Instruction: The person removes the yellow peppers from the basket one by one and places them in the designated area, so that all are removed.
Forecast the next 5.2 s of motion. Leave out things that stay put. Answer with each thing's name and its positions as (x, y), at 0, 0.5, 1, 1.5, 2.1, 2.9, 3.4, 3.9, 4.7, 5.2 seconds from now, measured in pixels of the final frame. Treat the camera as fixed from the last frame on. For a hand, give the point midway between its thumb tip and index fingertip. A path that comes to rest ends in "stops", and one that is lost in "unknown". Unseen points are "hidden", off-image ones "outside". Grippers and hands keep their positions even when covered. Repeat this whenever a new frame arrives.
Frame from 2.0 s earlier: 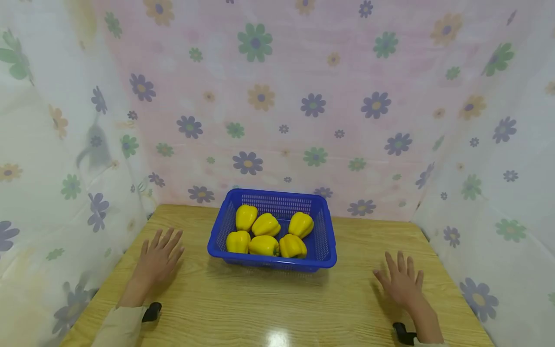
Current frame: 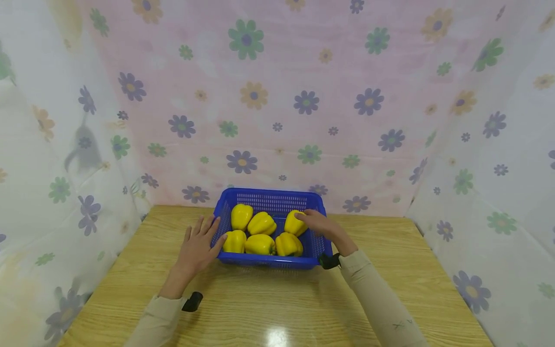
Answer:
yellow bell pepper: (296, 223) (293, 222) (291, 222) (291, 221) (289, 219) (291, 217) (294, 215) (298, 217) (309, 225) (316, 233)
right hand: (305, 214) (302, 214) (299, 216) (297, 217) (294, 216) (296, 213) (300, 208) (305, 210) (318, 217) (328, 226)

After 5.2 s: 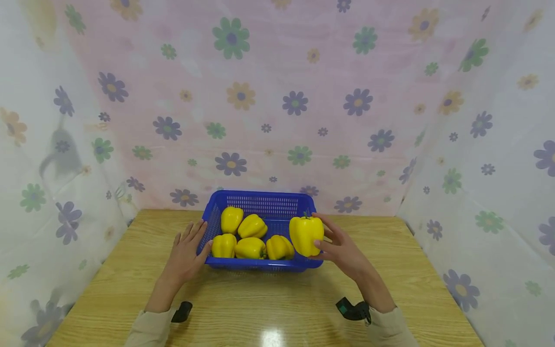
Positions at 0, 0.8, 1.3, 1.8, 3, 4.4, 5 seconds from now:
yellow bell pepper: (306, 235) (329, 242) (340, 238) (342, 237) (338, 230) stops
right hand: (318, 228) (343, 237) (355, 233) (356, 233) (348, 225) (355, 224) (340, 217)

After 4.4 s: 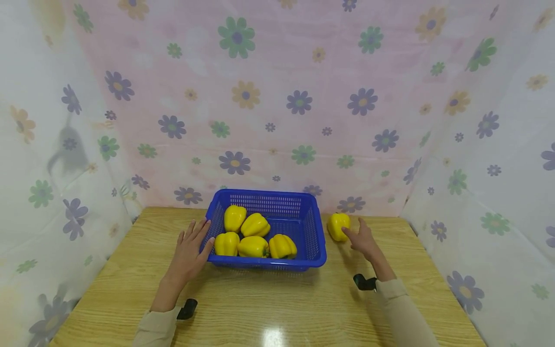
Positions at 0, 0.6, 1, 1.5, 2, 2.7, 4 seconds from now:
right hand: (358, 223) (344, 217) (324, 218) (300, 226) (288, 234) (284, 238) (285, 230)

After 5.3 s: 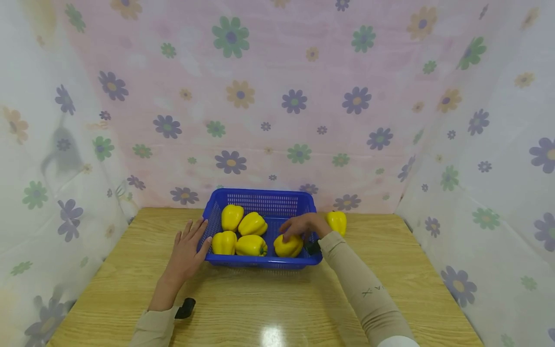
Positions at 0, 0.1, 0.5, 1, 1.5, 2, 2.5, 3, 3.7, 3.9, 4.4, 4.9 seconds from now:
yellow bell pepper: (288, 245) (288, 245) (288, 245) (289, 245) (283, 241) (285, 241) (282, 241) (282, 241) (282, 242) (282, 241) (283, 232) (287, 224)
right hand: (286, 240) (285, 240) (285, 238) (284, 240) (284, 237) (285, 237) (284, 238) (284, 239) (284, 238) (284, 238) (285, 227) (291, 219)

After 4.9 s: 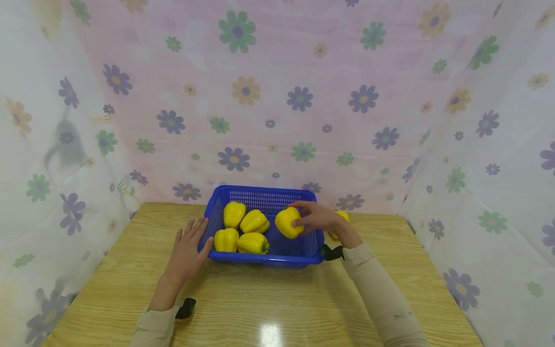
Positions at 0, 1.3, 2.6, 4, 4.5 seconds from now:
yellow bell pepper: (290, 223) (341, 236) (371, 248) (361, 227) (358, 226)
right hand: (294, 218) (353, 231) (385, 245) (370, 222) (367, 221)

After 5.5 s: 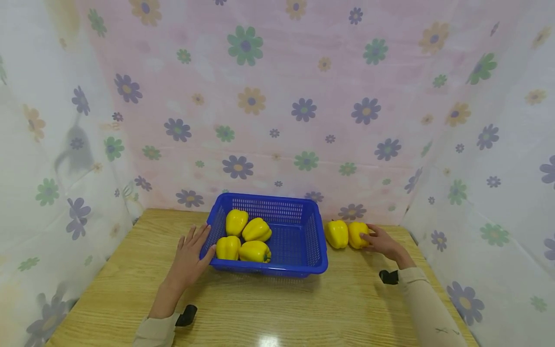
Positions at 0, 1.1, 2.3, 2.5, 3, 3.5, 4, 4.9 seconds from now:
right hand: (370, 231) (360, 225) (287, 235) (279, 236) (272, 235) (270, 229) (266, 224) (265, 224)

